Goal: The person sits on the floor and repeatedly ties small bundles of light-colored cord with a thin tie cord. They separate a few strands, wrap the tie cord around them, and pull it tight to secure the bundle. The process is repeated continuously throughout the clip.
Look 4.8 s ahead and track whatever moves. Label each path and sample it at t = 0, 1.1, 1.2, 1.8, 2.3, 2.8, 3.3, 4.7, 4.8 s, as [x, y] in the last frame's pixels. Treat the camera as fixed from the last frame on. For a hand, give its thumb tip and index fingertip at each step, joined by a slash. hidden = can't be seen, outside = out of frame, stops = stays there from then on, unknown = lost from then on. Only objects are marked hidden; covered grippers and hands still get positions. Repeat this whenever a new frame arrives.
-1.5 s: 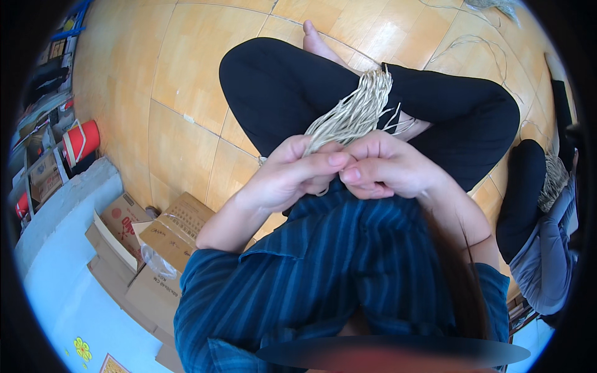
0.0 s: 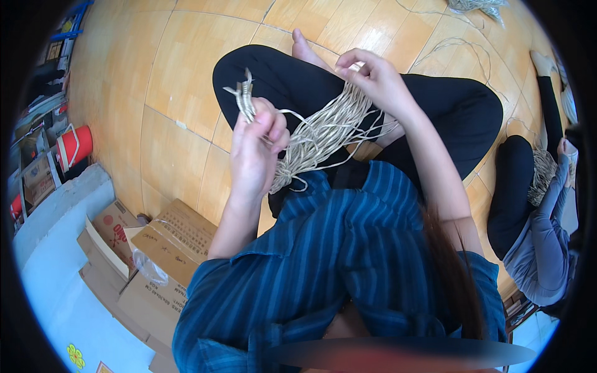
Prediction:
bundle of light-colored cords: [325, 132] [299, 157] [298, 160] [315, 134] [304, 142] [302, 143] [304, 141] [316, 141] [322, 136]
left hand: [264, 107]/[261, 129] [174, 115]/[195, 139] [175, 119]/[195, 140] [204, 101]/[223, 96] [256, 94]/[257, 90] [268, 104]/[275, 98] [285, 110]/[291, 108] [336, 119]/[348, 113] [337, 102]/[349, 103]
right hand: [342, 71]/[339, 70] [306, 159]/[308, 143] [296, 146]/[296, 137] [334, 32]/[312, 44] [252, 84]/[253, 67] [285, 105]/[284, 97] [300, 110]/[307, 98] [342, 128]/[353, 133] [349, 112]/[359, 129]

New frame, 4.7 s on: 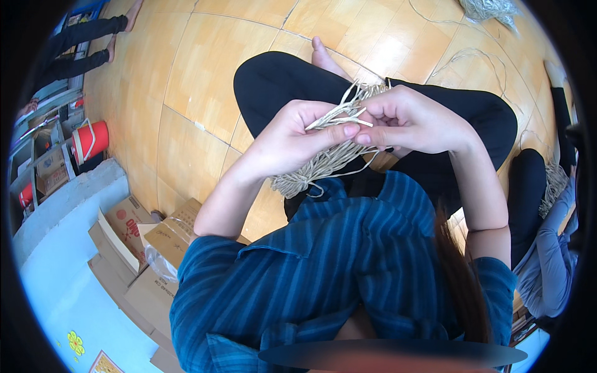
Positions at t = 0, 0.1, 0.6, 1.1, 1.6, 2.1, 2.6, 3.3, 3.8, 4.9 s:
bundle of light-colored cords: [334, 152] [340, 148] [350, 130] [349, 132] [332, 149] [328, 154] [339, 144] [336, 144] [329, 149] [332, 153]
left hand: [355, 132]/[366, 125] [356, 115]/[367, 116] [317, 104]/[310, 120] [312, 121]/[313, 134] [222, 115]/[237, 104] [214, 109]/[234, 117] [215, 114]/[252, 96] [255, 103]/[280, 87] [294, 104]/[303, 100] [327, 129]/[330, 122]
right hand: [360, 141]/[371, 146] [367, 126]/[376, 143] [359, 115]/[371, 135] [355, 133]/[357, 151] [334, 121]/[328, 108] [284, 120]/[290, 112] [243, 110]/[242, 107] [342, 96]/[342, 93] [318, 106]/[322, 98] [334, 133]/[350, 136]

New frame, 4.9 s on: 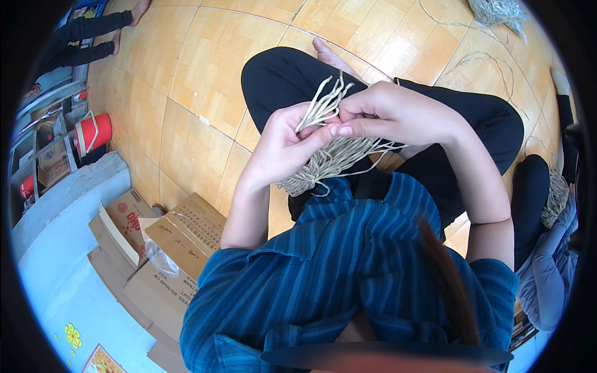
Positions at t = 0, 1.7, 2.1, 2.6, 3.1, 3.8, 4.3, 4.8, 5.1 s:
bundle of light-colored cords: [341, 152] [354, 148] [347, 140] [342, 144] [339, 147] [338, 151] [344, 145] [342, 137] [363, 128]
left hand: [337, 127]/[340, 120] [239, 118]/[284, 93] [269, 105]/[295, 98] [255, 104]/[278, 96] [303, 108]/[309, 103] [329, 122]/[333, 122] [317, 123]/[328, 131] [313, 131]/[309, 144] [292, 135]/[297, 144]
right hand: [344, 131]/[360, 135] [289, 128]/[293, 128] [364, 86]/[375, 86] [337, 103]/[338, 98] [334, 108]/[338, 111] [334, 131]/[344, 142] [351, 119]/[363, 144] [363, 119]/[378, 142] [336, 136]/[342, 161]

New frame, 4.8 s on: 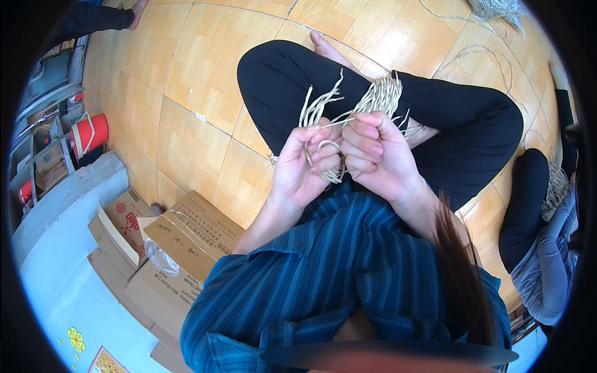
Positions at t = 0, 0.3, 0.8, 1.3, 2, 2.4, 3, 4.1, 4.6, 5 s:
bundle of light-colored cords: [341, 131] [362, 121] [348, 136] [340, 145] [334, 145] [338, 143] [345, 145] [344, 137] [341, 135] [349, 129]
left hand: [312, 125]/[308, 138] [291, 129]/[295, 139] [242, 110]/[261, 114] [249, 104]/[276, 94] [293, 94]/[311, 88] [319, 103]/[321, 93] [348, 117]/[350, 124] [321, 104]/[312, 132] [250, 105]/[246, 132] [266, 110]/[272, 134]
right hand: [362, 112]/[377, 135] [335, 129]/[342, 155] [370, 101]/[371, 96] [341, 116]/[341, 110] [321, 115]/[331, 106] [330, 133]/[338, 123] [349, 115]/[355, 115] [354, 109]/[365, 128] [468, 86]/[474, 109] [552, 133]/[545, 126]

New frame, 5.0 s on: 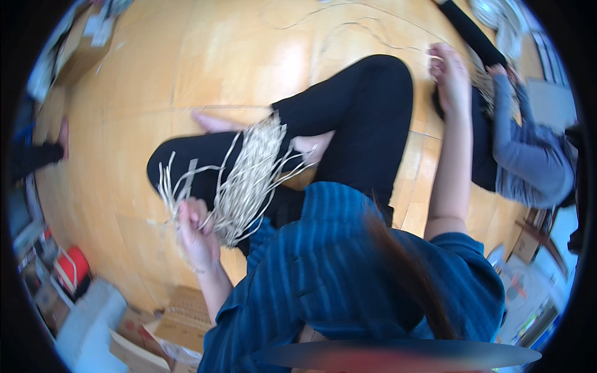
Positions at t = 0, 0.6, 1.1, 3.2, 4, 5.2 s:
bundle of light-colored cords: [247, 182] [242, 179] [242, 186] [249, 180] [250, 176] [230, 202]
thin loose cord strand: [435, 58] [404, 91] [375, 67] outside [382, 26] [277, 55]
left hand: [178, 203]/[191, 218] [151, 194]/[164, 195] [166, 194]/[176, 182] [171, 199]/[184, 183] [170, 196]/[183, 181] [176, 187]/[193, 170]
right hand: [441, 49]/[432, 49] [401, 91]/[400, 87] [384, 71]/[379, 66] outside [388, 14]/[389, 17] [205, 179]/[206, 174]

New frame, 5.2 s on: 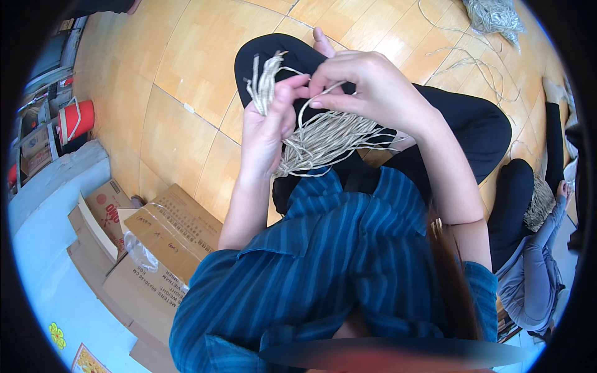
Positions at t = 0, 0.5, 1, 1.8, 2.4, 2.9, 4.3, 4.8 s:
left hand: [280, 83]/[302, 79] [302, 103]/[307, 101] [316, 109]/[317, 105] [333, 121]/[332, 117] [329, 122]/[329, 134] [294, 115]/[286, 132] [227, 96]/[245, 83] [308, 114]/[312, 113]
right hand: [320, 96]/[324, 92] [337, 100]/[335, 96] [330, 112]/[331, 102] [342, 118]/[349, 133] [345, 131]/[349, 147] [335, 113]/[345, 130] [368, 96]/[372, 90] [318, 117]/[318, 107]

